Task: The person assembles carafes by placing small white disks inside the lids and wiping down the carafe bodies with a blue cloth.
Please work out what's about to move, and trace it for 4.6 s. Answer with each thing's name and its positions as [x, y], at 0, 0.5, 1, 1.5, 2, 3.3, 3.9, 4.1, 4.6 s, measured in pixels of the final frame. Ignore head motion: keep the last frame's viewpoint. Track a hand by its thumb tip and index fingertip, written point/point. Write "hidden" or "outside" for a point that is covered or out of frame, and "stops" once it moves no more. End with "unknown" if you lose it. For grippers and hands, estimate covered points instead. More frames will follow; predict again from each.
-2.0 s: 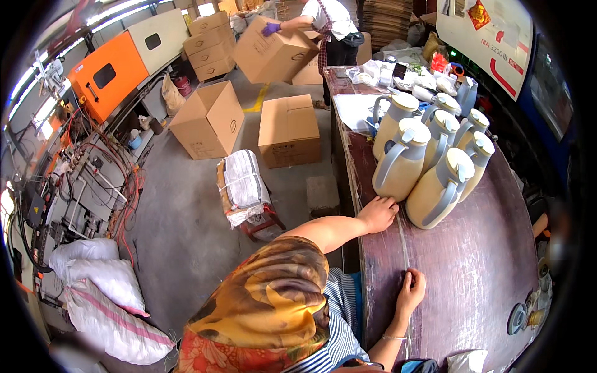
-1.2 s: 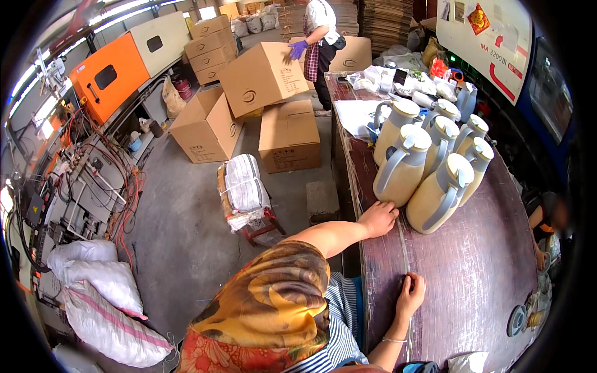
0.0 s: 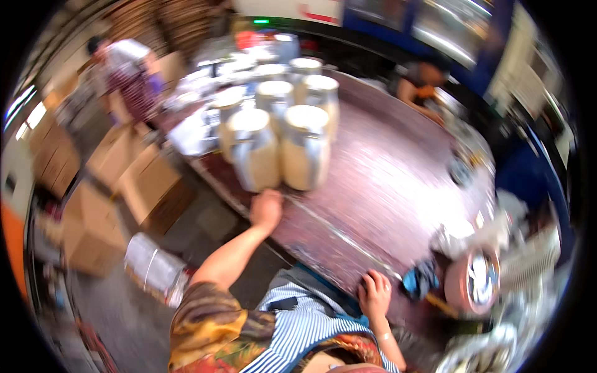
cream carafe with grey handle: hidden [456, 116] [456, 116] [415, 173] [388, 254] [400, 254] stops
dark flip-top water bottle: [464, 327] [464, 327] [464, 327] [464, 327] [464, 327] [434, 341] [419, 352] stops
left hand: [278, 198]/[278, 199] [283, 195]/[288, 196] [282, 196]/[286, 201] [283, 194]/[283, 201] [348, 242]/[348, 212] [429, 365]/[470, 337] [493, 326]/[490, 320] unknown
right hand: [362, 287]/[366, 277] [364, 289]/[368, 279] [364, 287]/[368, 279] [409, 142]/[425, 138] [395, 261]/[398, 243] [415, 339]/[442, 342] [399, 352]/[433, 351] [400, 353]/[434, 355] [404, 351]/[436, 353]

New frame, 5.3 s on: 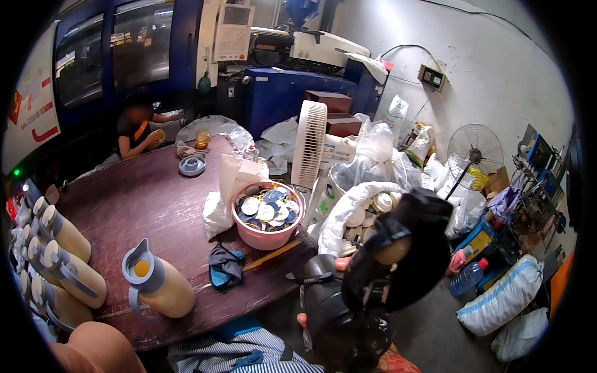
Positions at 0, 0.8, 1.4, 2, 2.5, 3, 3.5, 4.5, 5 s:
dark flip-top water bottle: [343, 312] [400, 287] [406, 266] [367, 268] [301, 287] [285, 277] [322, 232] [305, 237] [294, 240]
round blue and white tag with yellow loop: hidden hidden hidden hidden hidden hidden hidden [255, 206] [210, 317]
left hand: [167, 304]/[180, 236] [258, 277]/[264, 221] [265, 268]/[269, 211] [258, 264]/[258, 207] [217, 234]/[247, 227] [309, 316]/[296, 269] [151, 326]/[131, 308] [174, 324]/[158, 314] [165, 349]/[168, 354]
right hand: [310, 312]/[361, 276] [350, 292]/[440, 262] [403, 263]/[443, 247] [340, 277]/[396, 246] [280, 315]/[293, 278] [272, 295]/[292, 265] [302, 240]/[326, 232] [262, 207]/[260, 203] [216, 315]/[216, 314]

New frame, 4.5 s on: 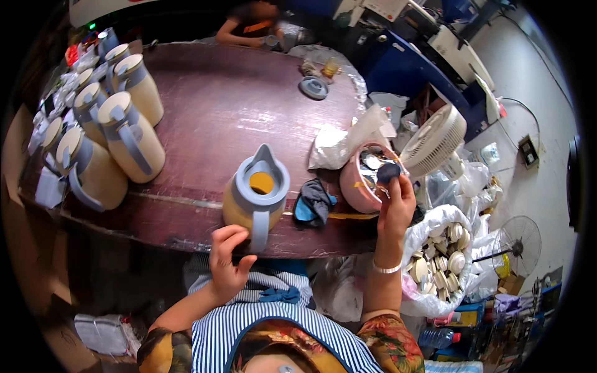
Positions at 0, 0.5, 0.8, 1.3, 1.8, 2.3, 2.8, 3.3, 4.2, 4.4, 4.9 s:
cream carafe with grey handle: [256, 196] [256, 196] [256, 196] [256, 196] [247, 184] [248, 211] [233, 210] [211, 241] [218, 192] [227, 245] [264, 199]
round blue and white tag with yellow loop: [388, 173] [312, 266] [280, 258] [278, 220] [267, 219] [256, 219] [245, 218] [231, 224] [254, 185] [251, 186] [245, 187]
cream carafe lid with grey lever: hidden hidden hidden hidden hidden [420, 265] [299, 201] [290, 234] [295, 161] [271, 211] [285, 167]
left hand: [256, 250]/[244, 233] [231, 276]/[230, 282] [224, 224]/[226, 225] [251, 225]/[264, 220] [228, 215]/[214, 209] [217, 217]/[207, 200] [246, 249]/[247, 242] [233, 257]/[221, 243] [267, 220]/[254, 208] [220, 222]/[215, 208] [255, 213]/[237, 205]
right hand: [395, 179]/[393, 173] [318, 262]/[315, 260] [282, 239]/[281, 238] [252, 230]/[262, 190] [246, 218]/[259, 198] [408, 270]/[429, 258] [268, 239]/[308, 174] [278, 288]/[252, 251] [268, 165]/[274, 137] [281, 280]/[246, 269] [250, 194]/[258, 147]

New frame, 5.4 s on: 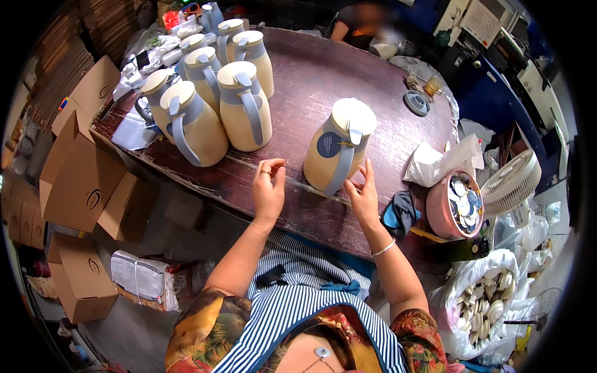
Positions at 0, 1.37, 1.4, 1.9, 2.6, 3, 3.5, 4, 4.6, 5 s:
cream carafe with grey handle: [384, 48] [384, 48] [384, 48] [385, 127] [353, 192] [338, 192] [338, 192] [338, 192] [338, 192] [327, 186]
round blue and white tag with yellow loop: hidden hidden hidden hidden hidden [413, 224] [350, 262] [361, 208] [339, 207] hidden
left hand: [282, 167]/[282, 163] [320, 184]/[318, 164] [326, 178]/[322, 156] [404, 107]/[391, 86] [334, 206]/[348, 209] [316, 232]/[317, 220] [332, 269]/[342, 254] [301, 197]/[305, 195] [306, 199]/[322, 199] [314, 214]/[300, 198]
right hand: [346, 182]/[368, 160] [351, 211]/[349, 206] [359, 216]/[356, 211] [404, 230]/[408, 223] [474, 193]/[474, 191] [424, 223]/[418, 221] [360, 254]/[356, 252] [372, 208]/[370, 206] [322, 234]/[337, 198] [316, 208]/[333, 199]

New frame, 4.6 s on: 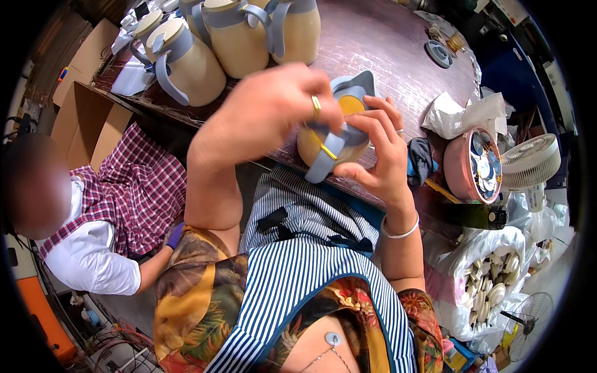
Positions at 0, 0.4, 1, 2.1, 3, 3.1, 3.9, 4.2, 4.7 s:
cream carafe with grey handle: [338, 131] [342, 115] [331, 135] [315, 161] [293, 174] [300, 174] [308, 108] [252, 68] [244, 62]
round blue and white tag with yellow loop: [352, 134] hidden hidden [316, 196] [271, 163] [267, 170] hidden hidden hidden
cream carafe lid with grey lever: hidden hidden [474, 269] [377, 176] [364, 162] [360, 178] [341, 78] [240, 32] [231, 23]
left hand: [312, 122]/[331, 122] [322, 143]/[306, 125] [278, 131]/[270, 114] [336, 188]/[326, 162] [293, 165]/[293, 129] [286, 178]/[288, 143] [312, 112]/[293, 105] [235, 65]/[216, 71] [232, 52]/[192, 52]
right hand: [330, 166]/[350, 125] [324, 136]/[345, 127] [467, 268]/[483, 257] [354, 201]/[359, 132] [363, 238]/[337, 231] [372, 213]/[326, 256] [321, 113]/[349, 50] [328, 155]/[335, 129] [327, 164]/[331, 147]

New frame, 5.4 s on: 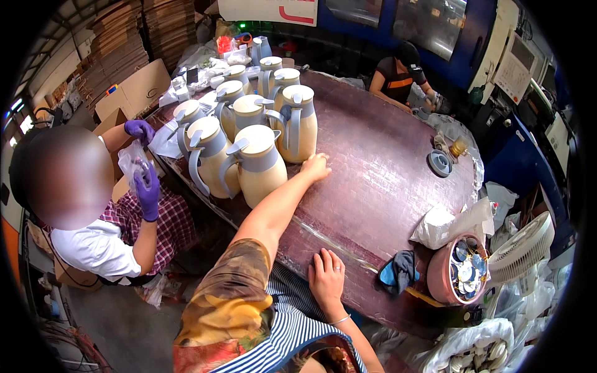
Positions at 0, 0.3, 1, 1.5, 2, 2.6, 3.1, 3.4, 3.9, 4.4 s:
left hand: [328, 171]/[326, 157] [339, 213]/[345, 200] [346, 215]/[348, 200] [353, 217]/[352, 199] [353, 217]/[353, 199] [305, 233]/[313, 224] [295, 216]/[303, 213] [294, 213]/[302, 209] [298, 220]/[304, 219] [293, 222]/[296, 221]
right hand: [311, 267]/[316, 255] [314, 275]/[319, 258] [300, 274]/[314, 254] [304, 274]/[306, 255] [306, 258]/[311, 254] [353, 278]/[362, 272] [362, 274]/[368, 268] [364, 273]/[369, 266] [368, 271]/[372, 264] [351, 280]/[358, 273]

